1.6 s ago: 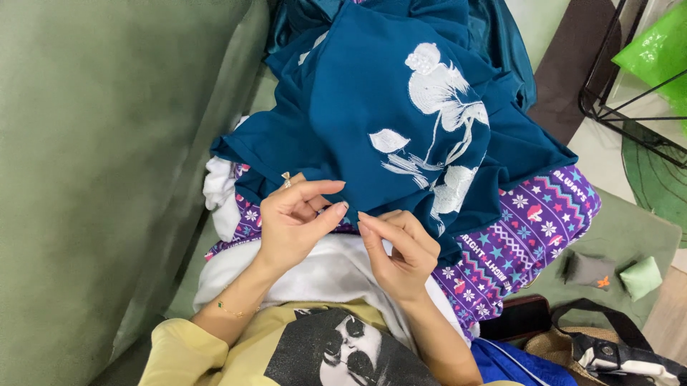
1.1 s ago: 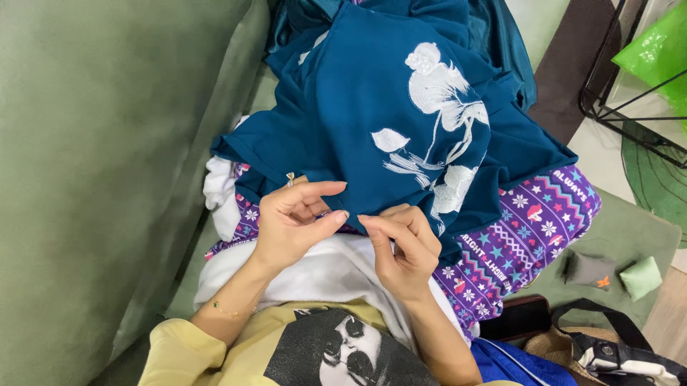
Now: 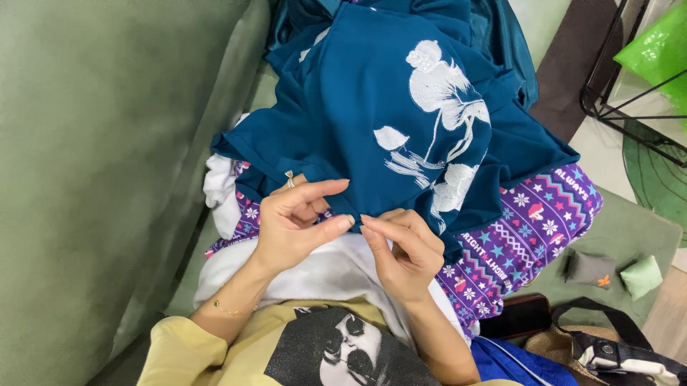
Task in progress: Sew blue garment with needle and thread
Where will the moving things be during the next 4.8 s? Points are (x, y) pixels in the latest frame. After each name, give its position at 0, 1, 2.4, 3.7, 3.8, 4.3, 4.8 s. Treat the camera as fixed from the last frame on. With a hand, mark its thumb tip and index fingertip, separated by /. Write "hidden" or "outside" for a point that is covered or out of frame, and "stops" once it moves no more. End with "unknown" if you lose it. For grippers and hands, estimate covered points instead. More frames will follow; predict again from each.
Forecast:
sewing needle with dark thread: (359, 220) (355, 222) (358, 223) (381, 203) (377, 207) (392, 178) (406, 152)
left hand: (348, 220)/(343, 184) (349, 218)/(345, 192) (353, 222)/(349, 191) (361, 210)/(368, 187) (364, 213)/(376, 193) (370, 218)/(372, 174) (352, 215)/(374, 194)
right hand: (363, 223)/(365, 220) (362, 224)/(361, 224) (363, 223)/(366, 225) (380, 205)/(387, 201) (381, 205)/(384, 200) (464, 138)/(457, 149) (418, 157)/(414, 151)

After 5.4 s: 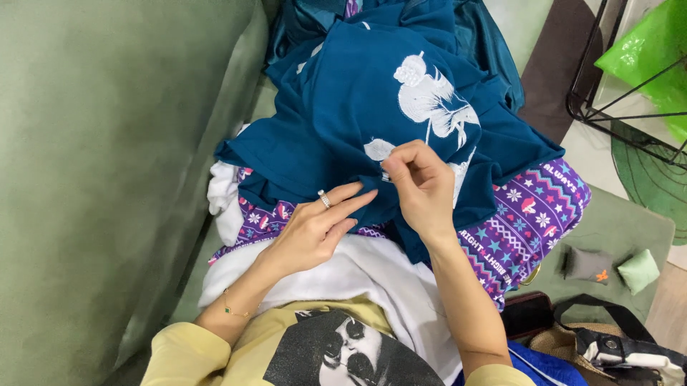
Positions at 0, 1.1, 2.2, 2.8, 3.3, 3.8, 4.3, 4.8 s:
sewing needle with dark thread: (383, 161) hidden (370, 174) (386, 202) (386, 204) (378, 209) stops
left hand: (352, 216)/(373, 194) (359, 242)/(363, 181) (358, 176)/(371, 172) (380, 206)/(363, 175) (380, 212)/(381, 197) (380, 213)/(381, 201) stops

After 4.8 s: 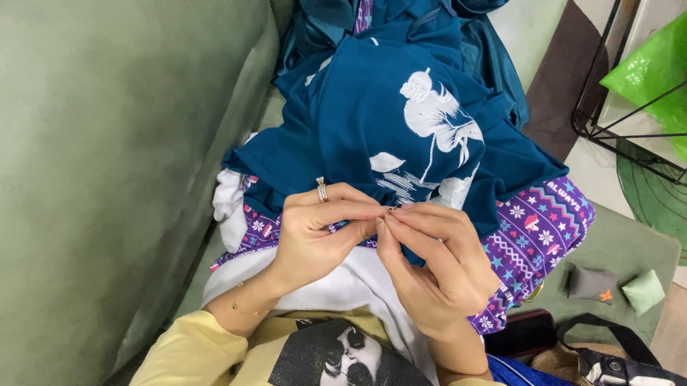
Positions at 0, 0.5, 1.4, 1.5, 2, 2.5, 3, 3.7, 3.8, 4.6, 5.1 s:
right hand: (379, 216)/(390, 222) (380, 218)/(390, 224) (379, 218)/(389, 225) (379, 217)/(389, 225) (381, 217)/(392, 226) (381, 219)/(392, 228) (380, 223)/(391, 229) (379, 222)/(392, 232) (380, 222)/(392, 231) (379, 228)/(395, 234) (378, 234)/(395, 241)

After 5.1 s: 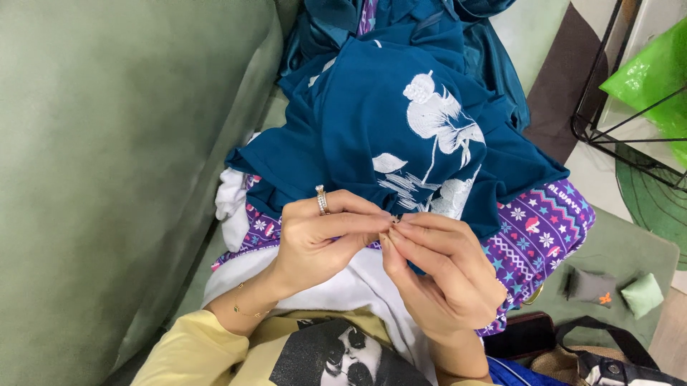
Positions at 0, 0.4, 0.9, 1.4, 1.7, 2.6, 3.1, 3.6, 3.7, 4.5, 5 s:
sewing needle with dark thread: (391, 225) (372, 219) (369, 211) (365, 206) (365, 208) (391, 228) (394, 230) (392, 231) (392, 231) (388, 235) (390, 238)
left hand: (385, 226)/(389, 223) (372, 226)/(378, 198) (367, 211)/(366, 215) (367, 212)/(368, 224) (367, 215)/(366, 224) (391, 233)/(389, 223) (393, 234)/(390, 227) (391, 235)/(388, 229) stops
right hand: (380, 234)/(397, 241) (383, 234)/(397, 235) (364, 220)/(377, 198) (372, 215)/(373, 211) (378, 215)/(379, 221) (387, 234)/(402, 234) (387, 235)/(403, 238) (385, 236)/(400, 239) (385, 236)/(400, 240) (381, 240)/(395, 242) (379, 244)/(397, 245)

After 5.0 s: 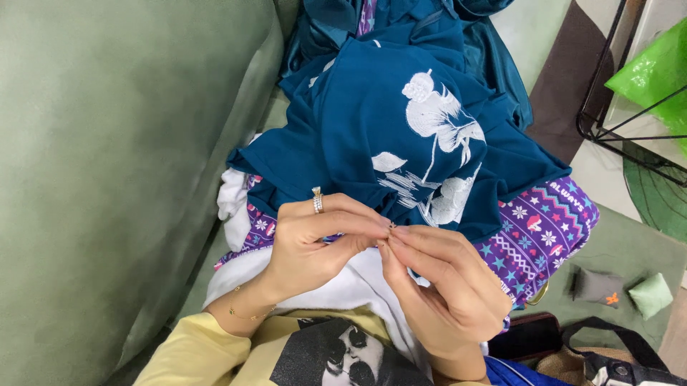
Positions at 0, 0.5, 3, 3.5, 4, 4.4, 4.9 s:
sewing needle with dark thread: (388, 236) (390, 236) (368, 203) (378, 206) (387, 220) (384, 228) (384, 227)
left hand: (386, 235)/(386, 232) (387, 234)/(389, 231) (363, 203)/(358, 200) (370, 207)/(366, 204) (383, 226)/(379, 214) (387, 225)/(383, 220) (385, 226)/(384, 222)

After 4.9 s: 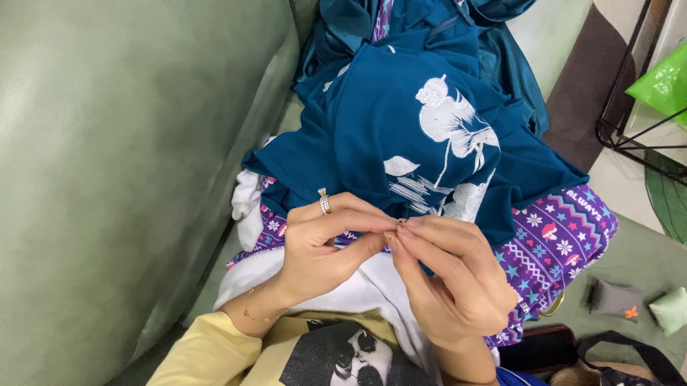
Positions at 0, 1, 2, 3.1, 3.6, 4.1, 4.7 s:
sewing needle with dark thread: (393, 231) (394, 233) (394, 234) (392, 237) (392, 235) (415, 218) (554, 231)
left hand: (394, 230)/(393, 225) (395, 231)/(394, 230) (393, 231)/(395, 232) (391, 231)/(394, 235) (391, 232)/(393, 233) (408, 217)/(419, 203) (547, 229)/(545, 235)
right hand: (391, 232)/(404, 235) (388, 237)/(404, 238) (387, 240)/(402, 241) (383, 242)/(399, 244) (386, 242)/(401, 242) (453, 228)/(452, 232) (558, 223)/(547, 222)

